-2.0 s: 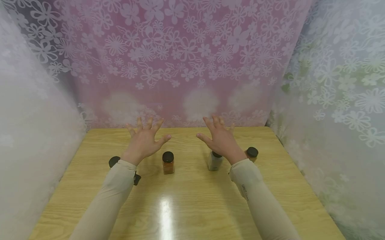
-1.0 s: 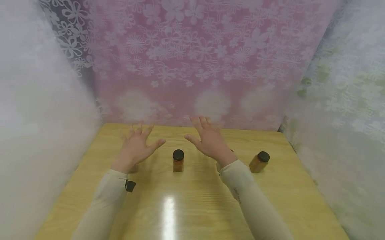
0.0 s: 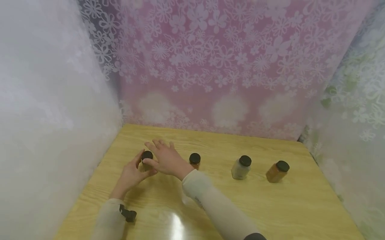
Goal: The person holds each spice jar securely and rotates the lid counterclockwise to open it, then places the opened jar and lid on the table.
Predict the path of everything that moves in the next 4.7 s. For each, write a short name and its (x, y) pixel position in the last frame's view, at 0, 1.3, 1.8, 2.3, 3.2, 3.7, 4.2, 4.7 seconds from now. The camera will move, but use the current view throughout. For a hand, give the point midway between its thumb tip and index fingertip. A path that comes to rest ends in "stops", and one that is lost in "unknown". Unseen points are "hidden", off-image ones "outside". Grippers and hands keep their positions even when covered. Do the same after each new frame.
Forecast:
right hand: (149, 151) (151, 159) (150, 158) stops

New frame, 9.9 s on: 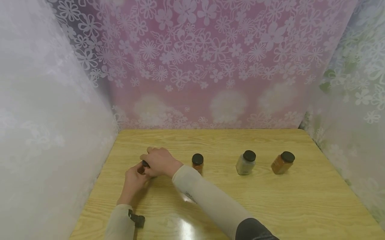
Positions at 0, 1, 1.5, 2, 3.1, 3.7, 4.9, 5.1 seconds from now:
black lid of the tan spice jar: (147, 163) (147, 163) (147, 163) (148, 162) (154, 181) (155, 198) (157, 202) (157, 202)
left hand: (156, 167) (155, 167) (155, 168) (156, 166) (157, 166) (158, 166) (151, 179) (167, 175)
right hand: (148, 163) (149, 164) (150, 165) (149, 162) (155, 183) (159, 199) (167, 181) (177, 162)

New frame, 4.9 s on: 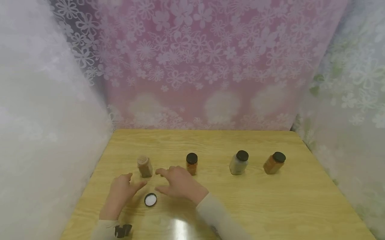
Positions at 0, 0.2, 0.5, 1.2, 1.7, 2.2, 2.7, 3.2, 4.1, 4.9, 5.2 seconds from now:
left hand: (145, 177) (161, 173) (183, 159) (195, 159) (198, 165) stops
right hand: (161, 180) (172, 161) (185, 149) (190, 155) (191, 159) (191, 159) (190, 158) (194, 160) stops

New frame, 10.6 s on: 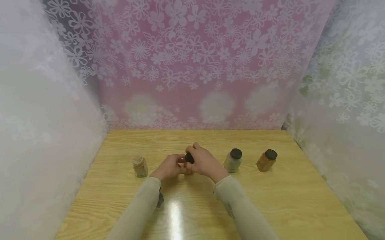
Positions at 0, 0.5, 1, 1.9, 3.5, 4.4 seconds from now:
black lid of the red spice jar: (190, 157) (190, 166) (193, 180) (194, 193) (195, 195) hidden
left hand: (196, 164) (193, 163) (196, 165) (195, 165) (183, 171) (244, 156)
right hand: (190, 159) (190, 166) (194, 181) (198, 194) (209, 178) (240, 151)

